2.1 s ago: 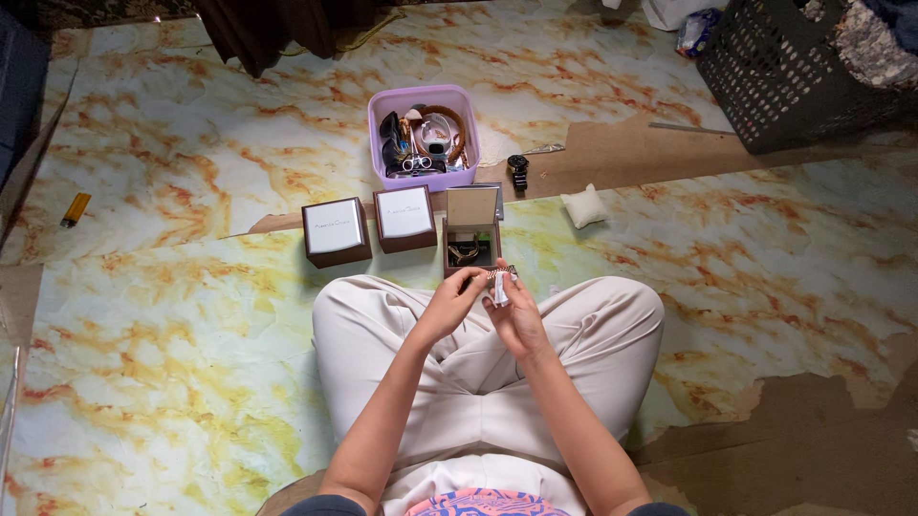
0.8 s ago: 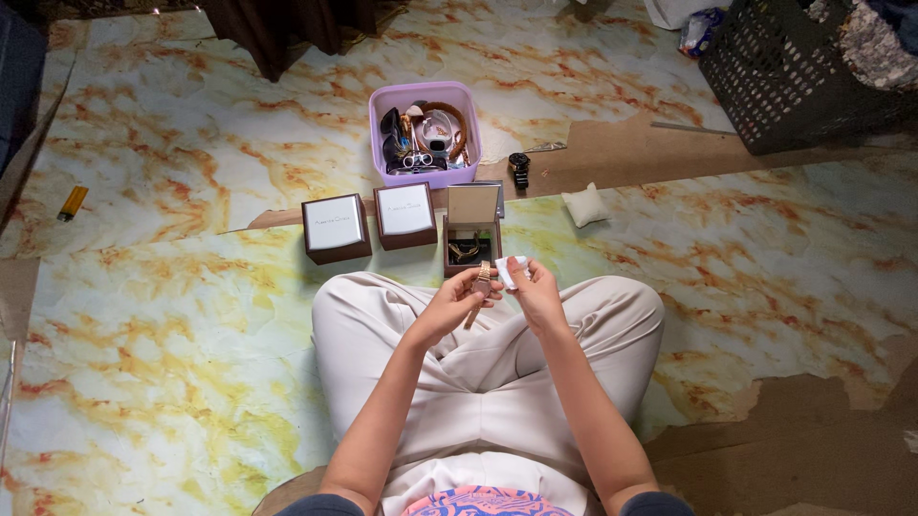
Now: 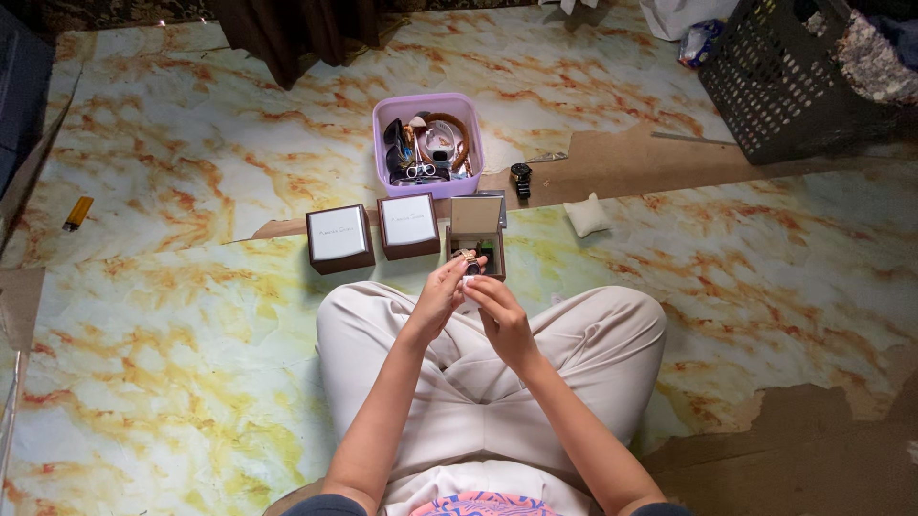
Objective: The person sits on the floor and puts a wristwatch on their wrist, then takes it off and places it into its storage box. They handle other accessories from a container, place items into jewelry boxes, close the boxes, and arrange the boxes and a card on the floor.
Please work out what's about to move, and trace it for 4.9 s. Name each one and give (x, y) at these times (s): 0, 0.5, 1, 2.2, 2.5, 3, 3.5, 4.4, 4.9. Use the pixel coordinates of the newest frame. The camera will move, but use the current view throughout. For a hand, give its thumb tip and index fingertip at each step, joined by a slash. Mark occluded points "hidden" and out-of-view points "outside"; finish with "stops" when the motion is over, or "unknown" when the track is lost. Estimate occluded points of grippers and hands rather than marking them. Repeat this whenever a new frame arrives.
gold metal wristwatch: (469, 265) (475, 265) (479, 259) (477, 255) (478, 254) (477, 245) (473, 240) (473, 226) (471, 217)
small white wiping cloth: (469, 282) (481, 273) (474, 275) (480, 267) (485, 259) (482, 255) (485, 239) (485, 230) (476, 230)
left hand: (461, 262)/(476, 253) (472, 261)/(491, 266) (461, 248)/(481, 243) (464, 259)/(480, 248) (466, 259)/(481, 246) (471, 242)/(489, 232) (461, 236)/(478, 226) (464, 220)/(479, 212) (463, 212)/(483, 207)
right hand: (479, 302)/(467, 286) (492, 284)/(478, 264) (484, 292)/(475, 280) (488, 283)/(479, 271) (497, 271)/(484, 253) (491, 267)/(479, 251) (496, 249)/(483, 232) (495, 239)/(484, 222) (486, 239)/(475, 225)

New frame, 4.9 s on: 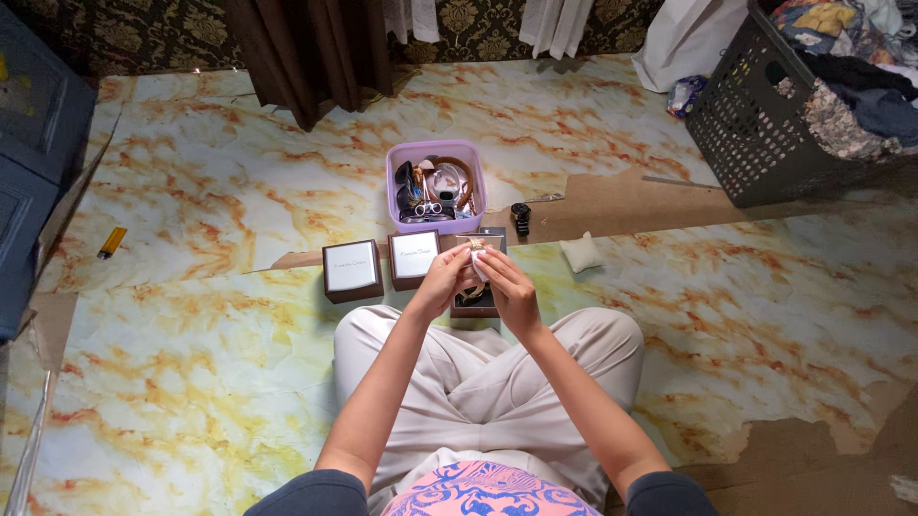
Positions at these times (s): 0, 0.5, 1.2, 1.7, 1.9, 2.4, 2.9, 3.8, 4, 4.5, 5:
small white wiping cloth: (479, 264) (487, 259) (479, 283) (489, 276) (482, 268) (482, 287) (488, 296) (491, 268) stops
left hand: (467, 246)/(486, 241) (473, 254)/(482, 239) (461, 243)/(470, 226) (456, 242)/(459, 218) (461, 244)/(469, 222) (454, 240)/(461, 218) (452, 241)/(462, 220) (489, 282)/(494, 249) (488, 275)/(493, 252) (487, 281)/(488, 251) (489, 283)/(490, 251)
right hand: (488, 272)/(478, 259) (499, 269)/(488, 255) (486, 294)/(476, 282) (499, 288)/(489, 272) (491, 276)/(480, 261) (489, 297)/(481, 284) (498, 306)/(487, 291) (499, 280)/(489, 267) (501, 280)/(489, 265) (496, 280)/(485, 264) (494, 285)/(485, 269)

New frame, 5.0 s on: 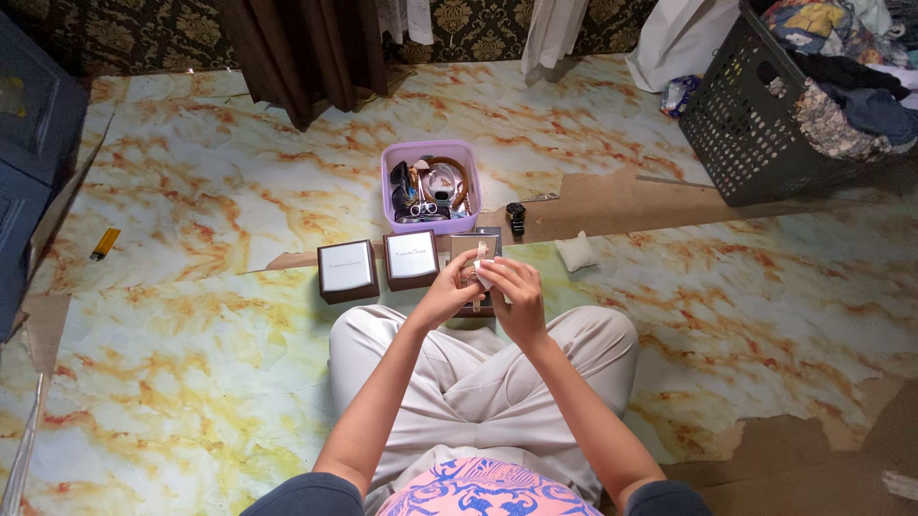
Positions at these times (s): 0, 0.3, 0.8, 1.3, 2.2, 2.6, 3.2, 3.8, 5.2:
gold metal wristwatch: (479, 261) (478, 258) (482, 254) (481, 254) (481, 268) (475, 269) (474, 268) (509, 263) (514, 274)
small white wiping cloth: (483, 272) (483, 273) (486, 259) (485, 265) (484, 253) (492, 268) (517, 257) (537, 247) (527, 261)
left hand: (485, 283)/(485, 251) (485, 279)/(483, 246) (489, 292)/(483, 252) (489, 296)/(481, 248) (485, 297)/(482, 260) (484, 288)/(481, 255) (484, 278)/(474, 247) (522, 268)/(503, 239) (525, 279)/(514, 255)
right hand: (490, 284)/(481, 269) (488, 284)/(481, 272) (497, 271)/(484, 256) (493, 276)/(480, 261) (496, 260)/(483, 245) (501, 269)/(490, 255) (518, 253)/(521, 246) (539, 234)/(539, 229) (520, 244)/(516, 246)

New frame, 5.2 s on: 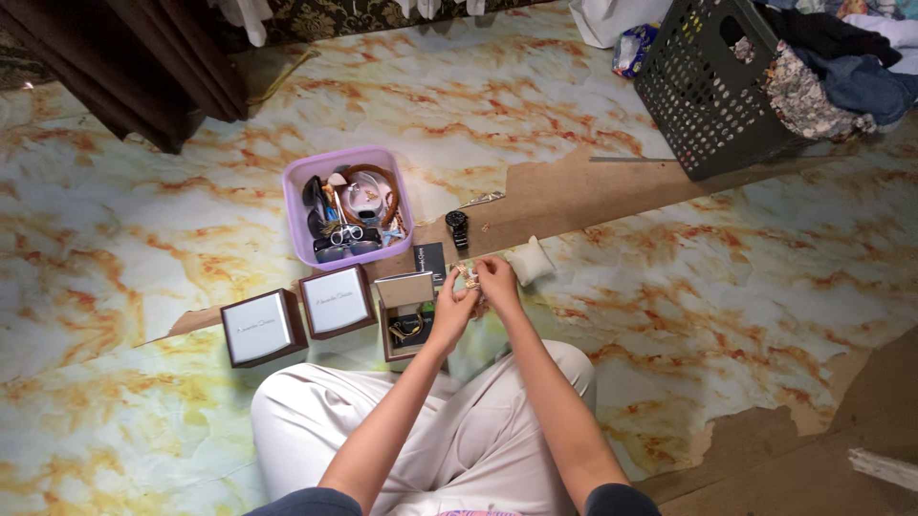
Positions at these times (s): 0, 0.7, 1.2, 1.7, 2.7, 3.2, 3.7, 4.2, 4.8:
gold metal wristwatch: (468, 278) (430, 295) (433, 316) (427, 322) (424, 316) (427, 311) (425, 308) (418, 311) (429, 306)
left hand: (480, 284)/(466, 256) (433, 301)/(420, 271) (432, 307)/(427, 282) (411, 288)/(419, 282) (426, 283)/(427, 272) (428, 280)/(429, 270) (422, 274)/(428, 262) (419, 271)/(432, 267) (422, 271)/(433, 289)
right hand: (469, 247)/(466, 249) (443, 305)/(422, 309) (438, 320)/(436, 334) (432, 327)/(408, 329) (436, 317)/(427, 327) (435, 316)/(429, 325) (430, 314)/(429, 325) (426, 317)/(419, 321) (428, 318)/(420, 308)

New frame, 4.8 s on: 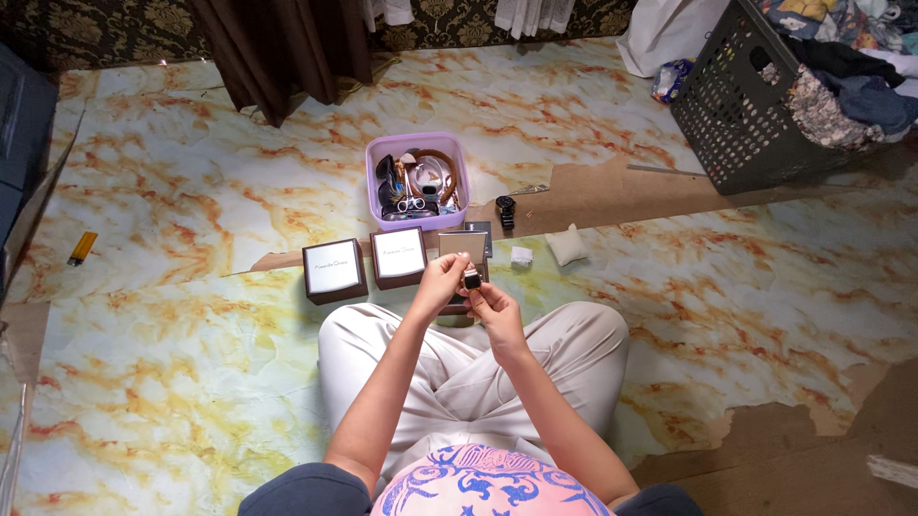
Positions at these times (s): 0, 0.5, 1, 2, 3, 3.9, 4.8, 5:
gold metal wristwatch: (472, 280) (481, 271) (487, 259) (474, 251) (472, 280) (471, 293) stops
left hand: (470, 248)/(476, 267) (475, 257)/(470, 267) (486, 273)/(498, 260) (473, 253)/(472, 245) (474, 292)/(475, 286) (475, 309)/(477, 298) (478, 320)/(485, 308) (474, 321)/(483, 307)
right hand: (470, 289)/(463, 280) (479, 278)/(473, 271) (486, 269)/(483, 258) (478, 268)/(479, 268) (470, 281)/(465, 275) (465, 316)/(473, 303) (474, 302)/(478, 305) (472, 298)/(476, 301)

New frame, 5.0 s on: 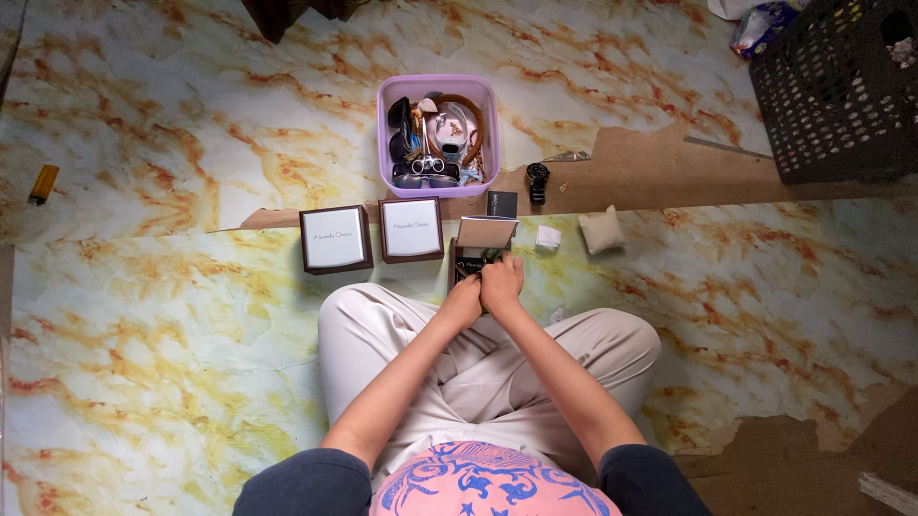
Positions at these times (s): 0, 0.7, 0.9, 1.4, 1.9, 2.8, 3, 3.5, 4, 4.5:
left hand: (481, 289)/(492, 274) (471, 281)/(456, 235) (476, 269)/(456, 226) (473, 278)/(449, 205) (471, 276)/(447, 206) (463, 257)/(450, 211) (465, 252)/(454, 222) (448, 248)/(457, 230) (453, 255)/(456, 235) (477, 272)/(467, 238)
right hand: (482, 266)/(486, 269) (482, 271)/(502, 226) (480, 274)/(502, 219) (484, 265)/(501, 205) (480, 269)/(500, 207) (493, 256)/(505, 215) (496, 253)/(502, 229) (497, 252)/(502, 233) (486, 247)/(517, 212) (489, 200)/(501, 159)

